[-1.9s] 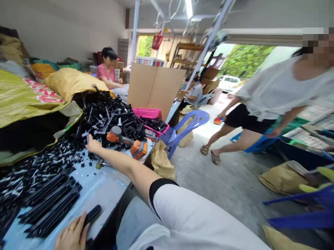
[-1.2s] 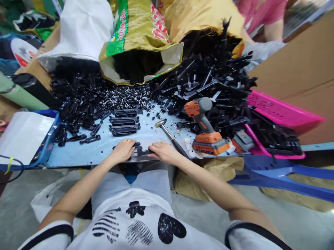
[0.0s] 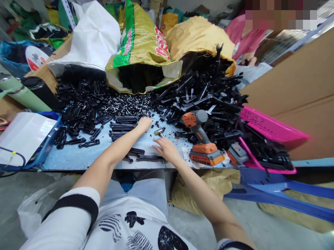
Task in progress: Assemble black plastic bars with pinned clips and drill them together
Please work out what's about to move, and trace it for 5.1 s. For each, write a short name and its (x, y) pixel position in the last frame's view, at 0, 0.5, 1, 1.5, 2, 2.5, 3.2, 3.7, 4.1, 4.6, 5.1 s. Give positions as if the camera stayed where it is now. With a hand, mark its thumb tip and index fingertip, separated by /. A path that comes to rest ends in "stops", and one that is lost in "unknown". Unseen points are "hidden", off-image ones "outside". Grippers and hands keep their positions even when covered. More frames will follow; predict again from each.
wide black plastic bar: (135, 151) (135, 151) (131, 151) (135, 153) (136, 154) (128, 191) (117, 158) (122, 155) (125, 146) (124, 153) (130, 194)
long forked black plastic bar: (150, 160) (150, 160) (150, 160) (148, 156) (150, 156) (143, 191) (134, 158) (141, 151) (144, 141) (143, 154) hidden
left hand: (150, 121)/(152, 122) (113, 144)/(118, 143) (117, 148)/(123, 146) (137, 159)/(138, 148) (140, 158)/(133, 151) (114, 190)/(130, 187) (120, 151)/(112, 156) (123, 150)/(117, 157) (126, 144)/(121, 147) (126, 152)/(119, 153) (125, 200)/(136, 177)
right hand: (153, 144)/(153, 140) (148, 131)/(145, 128) (144, 149)/(142, 149) (145, 157)/(141, 150) (146, 158)/(151, 154) (150, 177)/(139, 169) (128, 161)/(137, 153) (128, 163)/(130, 153) (143, 149)/(145, 137) (143, 159)/(150, 151) unknown

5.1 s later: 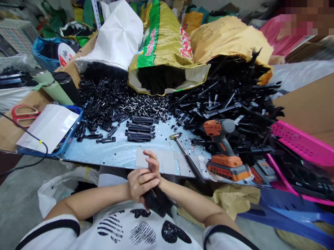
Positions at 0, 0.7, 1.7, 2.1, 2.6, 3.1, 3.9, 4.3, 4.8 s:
wide black plastic bar: (154, 200) (139, 145) stops
wide black plastic bar: hidden hidden (160, 159) (160, 155) (158, 152) (155, 151) (144, 153) (148, 158) (143, 154)
short black plastic clip: hidden hidden (149, 153) (151, 154) (148, 150) (146, 150) (136, 157) (137, 160) hidden
left hand: (146, 204)/(155, 182) (111, 129)/(111, 129) (147, 157)/(150, 148) (148, 159)/(151, 149) (145, 154)/(149, 145) (144, 154)/(147, 144) (134, 152)/(132, 144) (139, 161)/(140, 152) (142, 155)/(146, 152)

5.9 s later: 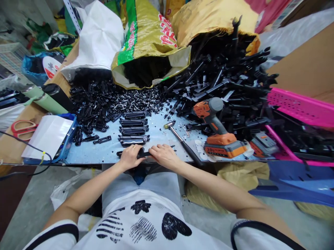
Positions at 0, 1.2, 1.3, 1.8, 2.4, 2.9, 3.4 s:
wide black plastic bar: (131, 153) (140, 148) (140, 148) (140, 149) (143, 150) (142, 156) (143, 155)
left hand: (147, 160)/(144, 150) (125, 148)/(127, 147) (124, 148)/(127, 146) (126, 145)/(129, 144) (137, 154)/(140, 146) (144, 149)/(140, 153) (142, 147)/(137, 151)
right hand: (150, 156)/(153, 154) (156, 117)/(157, 116) (154, 126)/(154, 125) (155, 146)/(154, 147) (154, 153)/(150, 150) (158, 162)/(166, 158) (144, 164)/(146, 151)

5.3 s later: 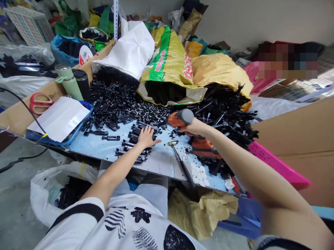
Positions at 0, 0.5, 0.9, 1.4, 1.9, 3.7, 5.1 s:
orange and grey cordless drill: hidden hidden (153, 115) (150, 123) (144, 133) hidden (174, 146)
left hand: (160, 139)/(152, 129) (160, 140)/(152, 129) (160, 140)/(152, 129) (155, 158)/(146, 141) (155, 158)/(147, 142) (149, 132)/(150, 126) (140, 162)/(142, 148)

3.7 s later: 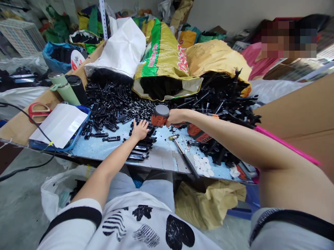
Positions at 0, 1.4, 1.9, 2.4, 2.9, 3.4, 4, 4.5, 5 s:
orange and grey cordless drill: hidden (174, 140) (199, 154) (213, 141) stops
bunch of black plastic bar assemblies: (142, 142) (142, 142) (142, 142) (142, 142) (140, 142) (134, 155) (126, 175) (80, 199) (61, 211)
left hand: (148, 129)/(149, 123) (143, 160)/(143, 146) (145, 160)/(145, 148) (147, 157)/(146, 155) (139, 169)/(138, 170) (128, 165)/(131, 166) (113, 176)/(125, 172) (71, 200)/(84, 194) (83, 179)/(75, 173)

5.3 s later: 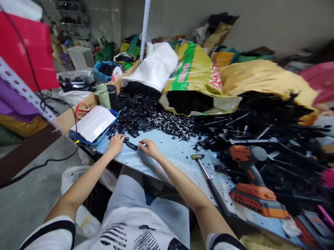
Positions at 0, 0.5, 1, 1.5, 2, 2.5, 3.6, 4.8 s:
short black plastic clip: (131, 146) (145, 148) (151, 161) (152, 161) (151, 160) (152, 161) (157, 161) hidden
wide black plastic bar: hidden hidden hidden (172, 104) (175, 168) (174, 169) (171, 168) (163, 164)
left hand: (122, 142)/(126, 138) (144, 146)/(148, 145) (154, 162)/(158, 158) (155, 162)/(157, 157) (154, 161)/(156, 157) (156, 162)/(158, 157) (163, 161)/(164, 153) (176, 179)/(175, 165)
right hand: (140, 145)/(138, 143) (177, 106)/(179, 105) (179, 116)/(181, 113) (169, 108)/(174, 105) (186, 175)/(181, 166) (169, 160)/(176, 153) (178, 153)/(175, 146) (180, 180)/(182, 178)

